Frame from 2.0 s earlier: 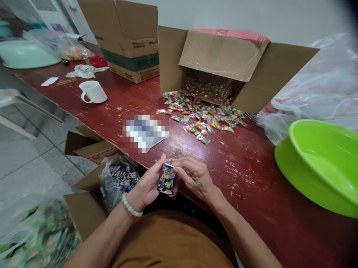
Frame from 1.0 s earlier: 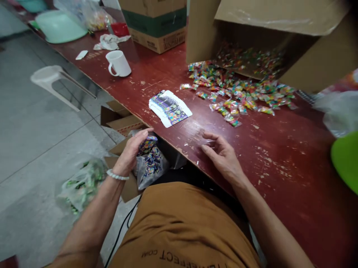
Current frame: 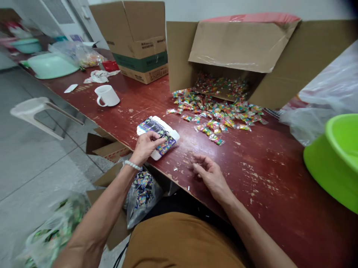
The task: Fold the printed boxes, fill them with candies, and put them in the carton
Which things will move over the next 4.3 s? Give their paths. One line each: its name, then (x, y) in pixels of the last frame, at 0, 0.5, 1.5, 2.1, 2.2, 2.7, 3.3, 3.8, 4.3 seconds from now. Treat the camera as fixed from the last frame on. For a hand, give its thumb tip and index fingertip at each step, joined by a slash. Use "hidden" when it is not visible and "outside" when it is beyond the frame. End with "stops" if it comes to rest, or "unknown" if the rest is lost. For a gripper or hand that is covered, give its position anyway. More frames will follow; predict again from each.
small purple printed candy box: (164, 142) (173, 148) (178, 171) (183, 182) (184, 186) (182, 187) (183, 185) (182, 188) (179, 206)
left hand: (168, 139)/(160, 141) (168, 143)/(166, 147) (191, 174)/(188, 169) (186, 173)/(186, 167) (187, 174)/(187, 171) (186, 173)/(181, 159) (185, 163)/(194, 165) (186, 166)/(195, 164) (182, 196)/(181, 191)
right hand: (192, 164)/(192, 158) (192, 147)/(197, 140) (185, 163)/(184, 163) (191, 166)/(191, 171) (190, 169)/(193, 173) (191, 169)/(190, 171) (187, 169)/(189, 170) (191, 177)/(189, 182) (215, 140)/(219, 138)

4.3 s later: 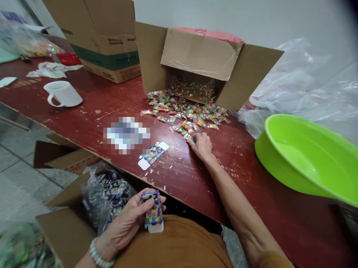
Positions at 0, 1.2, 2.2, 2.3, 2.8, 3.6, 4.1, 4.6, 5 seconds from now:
small purple printed candy box: (153, 209) (149, 192) (147, 197) (145, 196) (114, 190) hidden hidden hidden hidden
small purple printed candy box: (153, 155) (153, 155) (153, 155) (153, 155) (153, 155) (154, 160) (149, 184) (157, 174) (155, 185)
clear packet of colorful candies: (192, 139) (151, 180) hidden hidden hidden hidden hidden hidden hidden
left hand: (155, 198)/(155, 194) (155, 191)/(161, 180) (141, 166)/(164, 167) (140, 167)/(164, 167) (118, 179)/(123, 171) (154, 161)/(145, 162) (158, 194)/(163, 187) (161, 177)/(150, 162) (157, 175)/(154, 168)
right hand: (189, 139)/(192, 138) (154, 183)/(151, 175) (149, 181)/(151, 183) (149, 179)/(151, 183) (156, 171)/(154, 161) (160, 148)/(162, 145) (156, 167)/(153, 155) (161, 163)/(162, 160) (160, 167)/(162, 169)

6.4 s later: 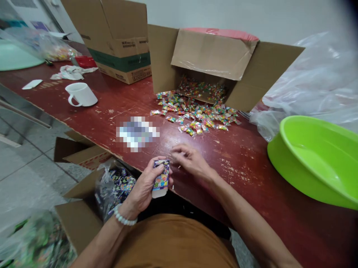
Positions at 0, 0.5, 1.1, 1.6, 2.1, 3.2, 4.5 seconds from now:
small purple printed candy box: (161, 177) (149, 180) (157, 188) (161, 190) (162, 184) (157, 186) hidden
clear packet of colorful candies: hidden (191, 137) (170, 167) (171, 176) hidden hidden hidden
left hand: (165, 162)/(166, 158) (151, 176)/(151, 166) (159, 194)/(164, 178) (169, 193)/(173, 178) (171, 188)/(172, 171) (158, 162)/(172, 161) (144, 140)/(136, 136)
right hand: (175, 152)/(171, 151) (194, 141)/(189, 135) (170, 171)/(167, 161) (172, 169)/(164, 166) (172, 169)/(166, 170) (163, 171)/(162, 174) (169, 177)/(166, 172)

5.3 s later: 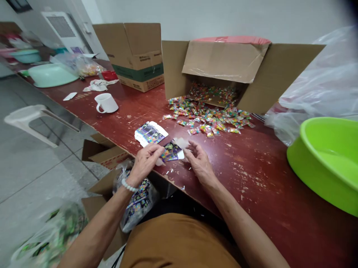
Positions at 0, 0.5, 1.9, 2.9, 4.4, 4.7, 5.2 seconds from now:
small purple printed candy box: (171, 150) (171, 179) (176, 184) (176, 191) (169, 185) (168, 190) (165, 189)
small purple printed candy box: (175, 155) (168, 156) stops
left hand: (165, 150)/(166, 155) (180, 182)/(183, 183) (177, 163)/(185, 167) (179, 178)/(181, 175) (167, 168)/(179, 175) (169, 166)/(179, 173) (167, 165)/(180, 163)
right hand: (185, 150)/(186, 145) (180, 163)/(176, 152) (182, 167)/(181, 169) (188, 144)/(186, 142) (176, 171)/(173, 163) (173, 177)/(173, 178) (170, 176)/(171, 180)

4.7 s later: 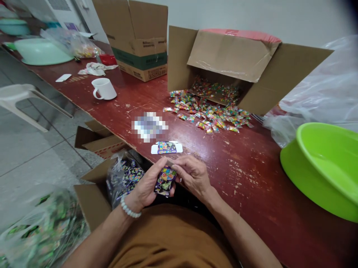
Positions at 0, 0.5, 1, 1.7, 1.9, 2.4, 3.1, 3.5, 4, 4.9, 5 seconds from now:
small purple printed candy box: (166, 180) (163, 179) (159, 179) (153, 178) (133, 172) hidden hidden hidden hidden hidden hidden
small purple printed candy box: (167, 147) (167, 147) (167, 147) (167, 147) (167, 147) (170, 148) (168, 171) (164, 169) (172, 165) (169, 179) (170, 178)
left hand: (168, 158)/(178, 165) (166, 156)/(179, 155) (160, 155)/(176, 161) (157, 160)/(166, 158) (135, 160)/(142, 157) (170, 153)/(164, 143) (172, 174)/(181, 173) (177, 174)/(176, 176) (175, 167)/(162, 147) (171, 155)/(181, 160) (170, 154)/(183, 160)
right hand: (172, 168)/(172, 169) (169, 167)/(170, 171) (164, 166)/(162, 168) (157, 179)/(154, 169) (169, 167)/(169, 154) (181, 153)/(182, 144) (175, 154)/(171, 155) (171, 163)/(170, 148) (177, 156)/(180, 147) (177, 163)/(174, 167) (177, 162)/(174, 166)

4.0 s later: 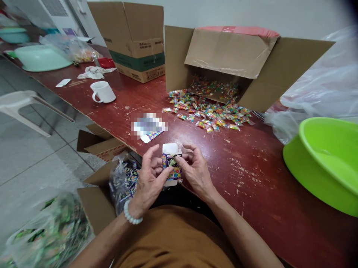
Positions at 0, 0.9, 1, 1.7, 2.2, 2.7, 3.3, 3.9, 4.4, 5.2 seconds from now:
small purple printed candy box: (172, 166) (170, 180) (170, 180) (171, 173) (169, 150) (169, 162) (177, 175) (173, 177) (172, 175) hidden
clear packet of colorful candies: hidden hidden hidden hidden (208, 127) (182, 155) hidden hidden hidden hidden
left hand: (175, 168)/(161, 148) (171, 156)/(182, 161) (169, 155)/(183, 160) (175, 151)/(181, 151) (173, 145)/(168, 137) (171, 157)/(166, 160) (184, 174)/(186, 164) (174, 152)/(186, 165) (172, 152)/(187, 155) (137, 149)/(136, 143)
right hand: (176, 157)/(179, 148) (177, 164)/(174, 167) (176, 163)/(174, 166) (179, 160)/(175, 160) (206, 130)/(208, 128) (187, 157)/(184, 156) (183, 158)/(181, 148) (179, 163)/(180, 164) (178, 163)/(177, 167) (179, 168)/(179, 162)

